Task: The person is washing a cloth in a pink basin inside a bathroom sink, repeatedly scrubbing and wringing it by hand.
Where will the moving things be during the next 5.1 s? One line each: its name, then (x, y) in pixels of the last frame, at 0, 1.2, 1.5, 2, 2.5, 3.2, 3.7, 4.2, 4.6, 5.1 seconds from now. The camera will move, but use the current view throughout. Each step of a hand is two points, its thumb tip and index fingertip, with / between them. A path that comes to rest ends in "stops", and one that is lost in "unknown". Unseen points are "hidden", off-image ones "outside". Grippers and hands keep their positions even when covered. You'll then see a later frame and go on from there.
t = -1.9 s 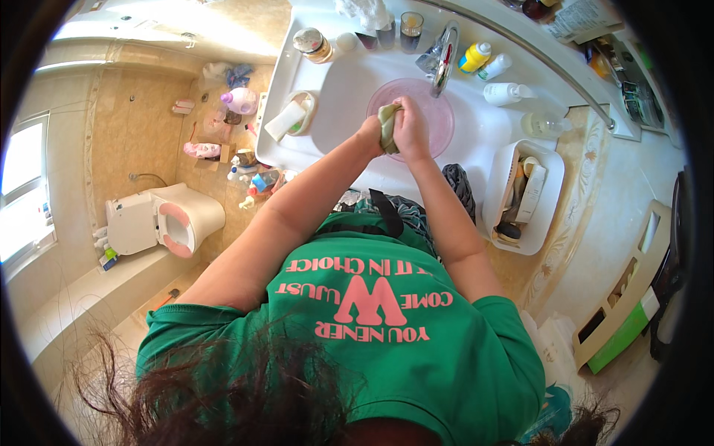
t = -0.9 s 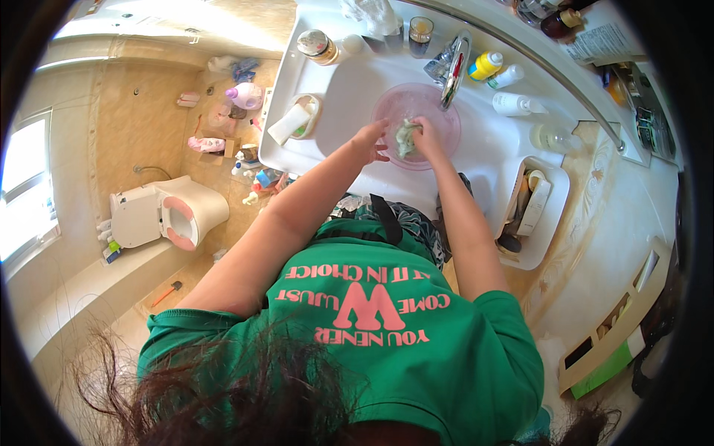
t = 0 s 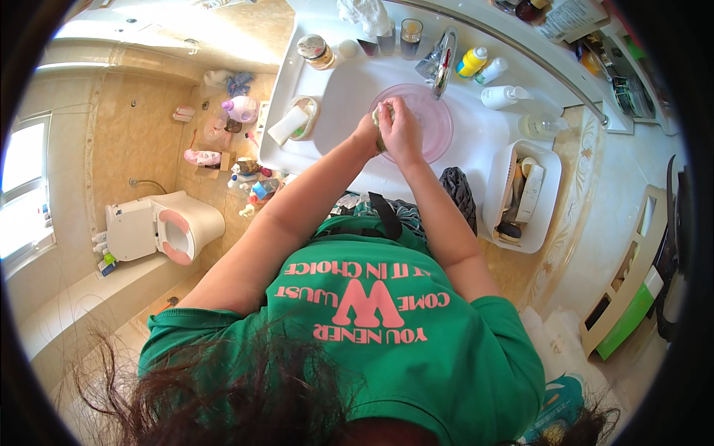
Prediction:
light green cloth: (380, 126) (405, 126) (404, 133) (403, 129) (391, 114) (387, 134) (407, 132) (401, 129) (390, 111) (377, 137)
left hand: (388, 105)/(401, 112) (374, 101)/(379, 103) (379, 124)/(382, 125) (374, 126)/(378, 129) (376, 93)/(402, 110) (381, 111)/(397, 117) (382, 122)/(383, 128) (383, 114)/(389, 127) (377, 95)/(397, 109) (381, 114)/(395, 115)
right hand: (381, 107)/(387, 105) (433, 126)/(438, 120) (421, 138)/(424, 113) (411, 143)/(407, 140) (384, 136)/(379, 136) (397, 113)/(394, 113) (417, 146)/(416, 137) (408, 129)/(402, 127) (366, 142)/(364, 142) (384, 117)/(382, 117)

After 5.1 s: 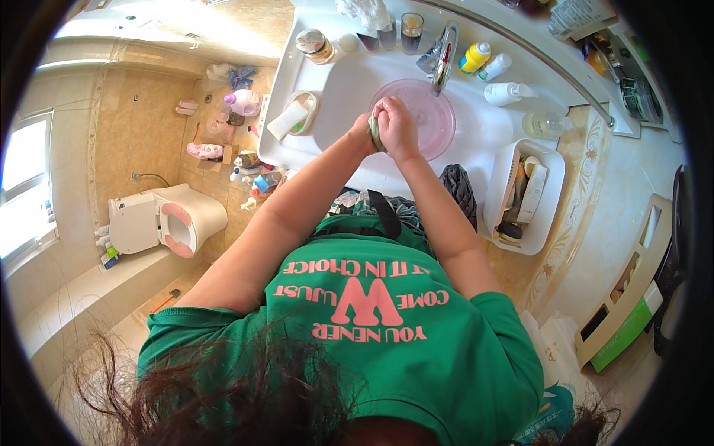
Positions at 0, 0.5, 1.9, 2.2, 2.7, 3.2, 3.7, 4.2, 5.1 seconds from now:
light green cloth: (376, 133) (408, 127) (386, 108) (376, 134) (410, 128) (397, 125) (383, 111) (378, 133) (404, 123)
left hand: (381, 109)/(395, 110) (395, 115)/(399, 119) (375, 96)/(394, 109) (380, 105)/(396, 116) (393, 119)/(396, 124) (383, 114)/(387, 121) (374, 90)/(391, 104) (379, 103)/(390, 110) (378, 100)/(380, 95)
right hand: (384, 112)/(381, 112) (426, 125)/(420, 119) (353, 119)/(366, 124) (376, 103)/(388, 111) (417, 133)/(423, 124) (404, 120)/(408, 122) (353, 126)/(370, 133) (379, 99)/(389, 107) (426, 110)/(433, 115)

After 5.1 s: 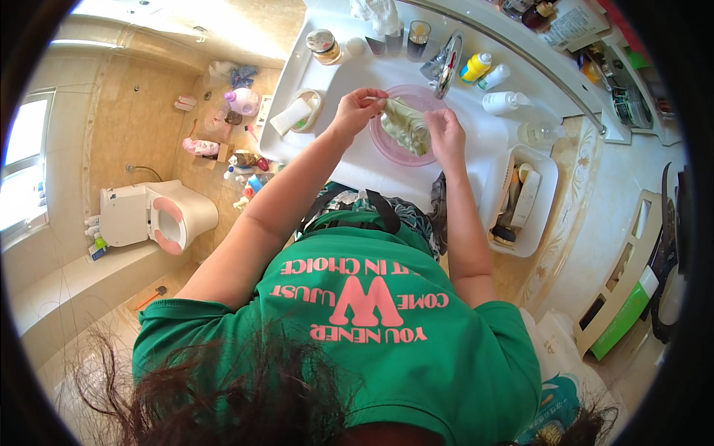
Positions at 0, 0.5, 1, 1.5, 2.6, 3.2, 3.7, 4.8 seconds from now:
light green cloth: (406, 125) (400, 129) (424, 136) (424, 134) (406, 128) (407, 131) (406, 110) (403, 136)
left hand: (383, 102)/(385, 97) (382, 96)/(380, 89) (413, 135)/(413, 123) (413, 133)/(413, 126) (382, 127)/(384, 131) (385, 117)/(388, 128) (402, 93)/(419, 107) (380, 124)/(386, 130)
right hand: (428, 113)/(434, 119) (427, 126)/(433, 123) (432, 116)/(427, 122) (438, 118)/(435, 117) (400, 147)/(399, 126) (420, 127)/(413, 125) (387, 131)/(384, 129) (410, 150)/(407, 142)

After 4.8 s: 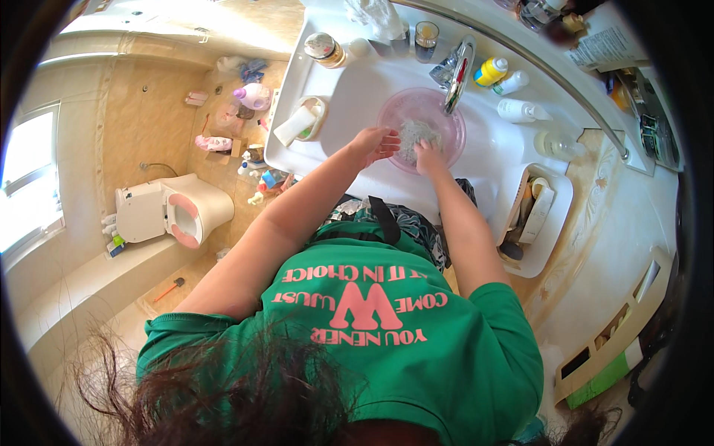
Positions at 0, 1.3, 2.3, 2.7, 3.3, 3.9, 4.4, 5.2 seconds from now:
light green cloth: (417, 137) (384, 136) (400, 136) (404, 139) (390, 145) (421, 143) (434, 154) (422, 151)
left hand: (390, 130)/(397, 135) (396, 98)/(412, 111) (398, 115)/(402, 110) (378, 105)/(385, 110) (401, 126)/(405, 117) (377, 134)/(377, 125) (402, 136)/(406, 126) (391, 141)/(389, 136)
right hand: (424, 153)/(421, 144) (393, 126)/(391, 122) (433, 131)/(433, 130) (455, 131)/(448, 130) (405, 132)/(408, 128) (467, 129)/(460, 126) (474, 133)/(468, 128) (489, 137)/(483, 135)

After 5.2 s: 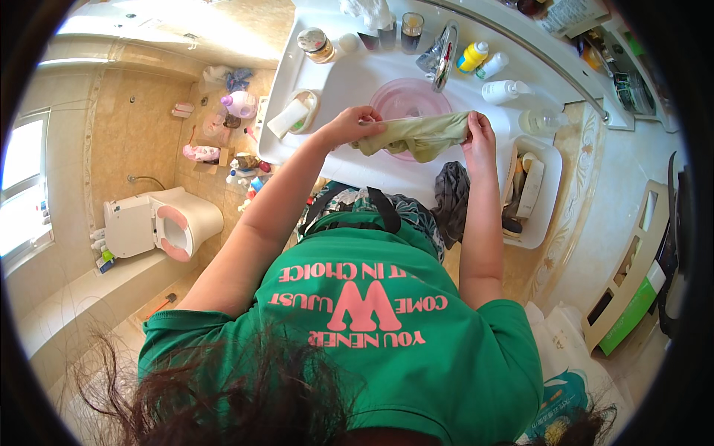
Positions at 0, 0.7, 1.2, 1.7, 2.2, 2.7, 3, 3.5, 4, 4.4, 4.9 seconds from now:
light green cloth: (413, 134) (387, 127) (405, 120) (403, 126) (401, 124) (400, 108) (380, 111) (407, 124) (400, 128) (400, 132) (397, 107)
left hand: (382, 127)/(379, 124) (384, 102)/(390, 108) (382, 113)/(382, 114) (369, 126)/(370, 130) (385, 102)/(397, 116) (393, 91)/(413, 99) (389, 100)/(404, 103) (395, 107)/(392, 110) (375, 122)/(378, 124) (377, 119)/(381, 124) (379, 86)/(400, 98)
right hand: (475, 115)/(468, 114) (418, 119)/(421, 117) (422, 123)/(422, 109) (405, 144)/(401, 127) (411, 118)/(404, 113) (378, 118)/(381, 109) (385, 106)/(387, 102) (430, 121)/(430, 113) (400, 153)/(393, 134) (414, 129)/(407, 128) (372, 124)/(368, 126)

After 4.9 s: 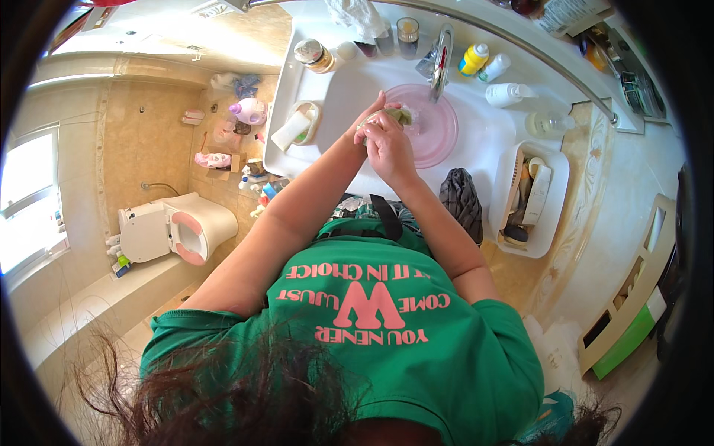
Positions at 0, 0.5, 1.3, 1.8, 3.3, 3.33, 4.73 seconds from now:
light green cloth: (396, 116) (378, 134) (402, 132) (398, 132) (393, 121) (391, 121) (411, 136)
left hand: (378, 95)/(400, 105) (395, 116)/(409, 112) (387, 133)/(391, 137) (383, 122)/(389, 126) (384, 109)/(385, 94) (383, 109)/(383, 92) (388, 151)/(387, 138)
right hand: (369, 136)/(365, 138) (387, 114)/(382, 118) (414, 151)/(408, 141) (408, 130)/(400, 125) (414, 132)/(417, 124) (419, 132)/(421, 124) (426, 141)/(424, 124)

